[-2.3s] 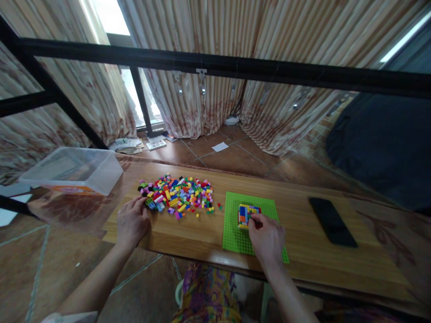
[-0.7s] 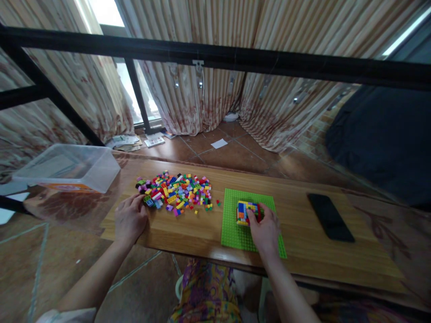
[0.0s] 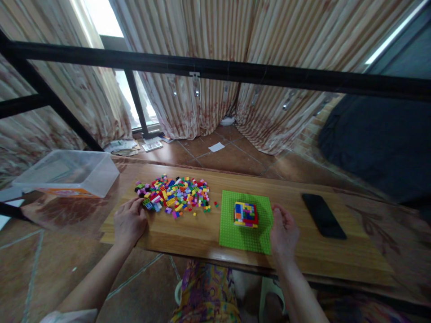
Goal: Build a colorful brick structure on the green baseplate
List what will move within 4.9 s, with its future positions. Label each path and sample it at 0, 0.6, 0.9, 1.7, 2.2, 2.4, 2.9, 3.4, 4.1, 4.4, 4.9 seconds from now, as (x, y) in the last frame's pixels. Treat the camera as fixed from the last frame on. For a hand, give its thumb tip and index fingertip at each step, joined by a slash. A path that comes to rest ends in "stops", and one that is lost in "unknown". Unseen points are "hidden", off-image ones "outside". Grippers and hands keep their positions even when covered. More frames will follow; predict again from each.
small yellow brick: (194, 214) (194, 214) (194, 215) (251, 214) hidden hidden hidden hidden hidden hidden hidden
right hand: (277, 210)/(274, 206) (209, 221)/(204, 221) (196, 217)/(194, 216) (252, 216)/(249, 215) (248, 213)/(244, 214) (248, 212)/(244, 213) (253, 213)/(252, 212) (250, 210)/(253, 208) stops

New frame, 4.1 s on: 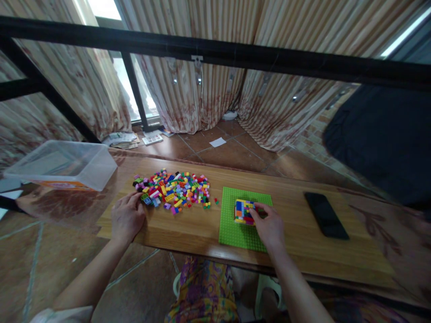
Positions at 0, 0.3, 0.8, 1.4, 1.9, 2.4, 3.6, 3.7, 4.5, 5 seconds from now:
small lime green brick: hidden hidden hidden hidden (208, 205) (208, 204) (248, 215) (253, 213) (249, 208) hidden
right hand: (251, 208)/(253, 205) (252, 208)/(253, 205) (250, 209)/(253, 205) (252, 208)/(253, 205) (227, 211)/(222, 209) (212, 206)/(206, 204) (252, 219)/(246, 217) (258, 218)/(253, 217) (252, 212)/(245, 208) (252, 212)/(244, 205)

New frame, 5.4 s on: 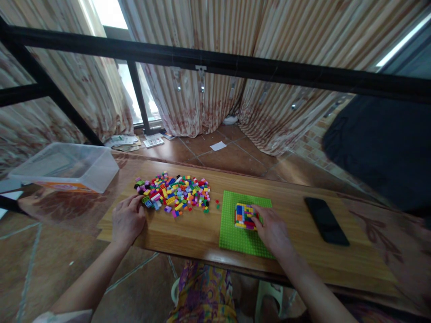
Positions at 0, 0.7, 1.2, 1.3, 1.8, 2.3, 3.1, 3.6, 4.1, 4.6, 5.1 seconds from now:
small dark green brick: hidden hidden hidden hidden hidden (208, 206) (241, 229) (239, 258) (253, 256) (256, 211) hidden
small green brick: hidden hidden hidden hidden hidden hidden (238, 231) (236, 257) (224, 250) (195, 225) (196, 227)
left hand: (141, 204)/(143, 196) (141, 204)/(144, 195) (141, 204)/(143, 196) (141, 204)/(143, 197) (141, 205)/(143, 197) (141, 205)/(143, 197) (142, 212)/(143, 203) (241, 265)/(237, 259) (231, 254)/(223, 251) (198, 230)/(196, 226) (198, 230)/(197, 225)
right hand: (253, 217)/(250, 208) (251, 212)/(254, 207) (251, 212)/(251, 207) (239, 215)/(237, 210) (213, 209)/(208, 205) (209, 208)/(206, 205) (240, 233)/(240, 228) (240, 263)/(237, 258) (254, 257)/(250, 250) (259, 218)/(251, 213) (250, 218)/(242, 212)

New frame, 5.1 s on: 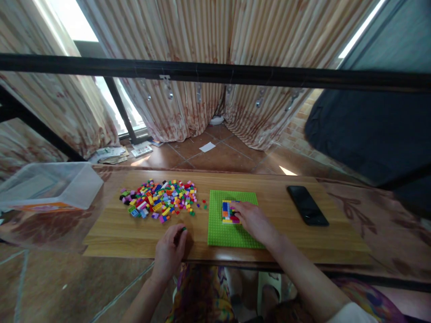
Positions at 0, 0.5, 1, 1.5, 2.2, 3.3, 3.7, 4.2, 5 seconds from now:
small green brick: (184, 230) (183, 230) (184, 228) (188, 233) (237, 240) (247, 212) (236, 209) hidden hidden
left hand: (186, 232)/(185, 228) (186, 232)/(186, 228) (186, 233)/(186, 228) (189, 236)/(192, 231) (234, 243)/(237, 223) (234, 231)/(234, 219) (224, 223)/(226, 209) (226, 226)/(229, 211) (230, 228)/(234, 213)
right hand: (236, 214)/(228, 209) (235, 213)/(227, 207) (235, 211)/(231, 208) (242, 210)/(238, 211) (241, 243)/(235, 243) (249, 215)/(244, 216) (240, 210)/(235, 211) stops

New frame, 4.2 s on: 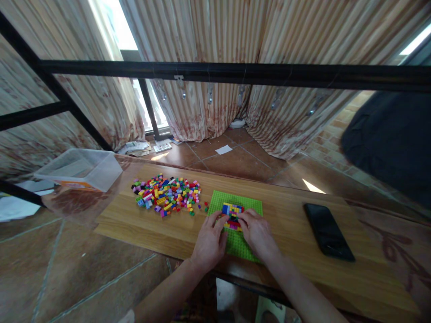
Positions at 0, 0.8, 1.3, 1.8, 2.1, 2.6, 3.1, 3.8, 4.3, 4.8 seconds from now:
left hand: (224, 233)/(229, 218) (227, 237)/(235, 221) (227, 237)/(235, 222) (227, 236)/(236, 219) (229, 234)/(236, 220) (229, 234)/(235, 219) (228, 234)/(234, 219) (186, 235)/(188, 217) (179, 237)/(182, 222) (167, 226)/(171, 217)
right hand: (240, 219)/(235, 221) (239, 219)/(235, 221) (241, 220)/(234, 221) (242, 218)/(237, 222) (241, 219)/(236, 223) (241, 221)/(236, 224) (240, 218)/(240, 220) (263, 219)/(262, 220) (241, 262)/(244, 260) (255, 254)/(258, 260)

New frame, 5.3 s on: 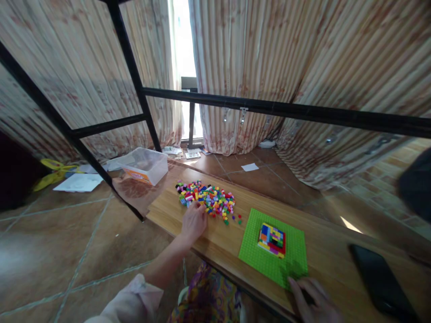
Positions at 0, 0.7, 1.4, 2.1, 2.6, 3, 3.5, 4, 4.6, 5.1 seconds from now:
yellow square brick: hidden hidden (276, 235) (295, 257) (277, 234) hidden hidden hidden hidden hidden
small purple brick: hidden hidden hidden (301, 256) (325, 276) (319, 271) (317, 270) (314, 268) stops
left hand: (204, 213)/(206, 211) (214, 208)/(214, 208) (274, 239)/(281, 241) (296, 265)/(298, 263) (274, 237)/(277, 240) (279, 241)/(276, 248) (277, 241)/(279, 249) (279, 242)/(279, 249) (271, 259)/(281, 246) (273, 260)/(281, 246)

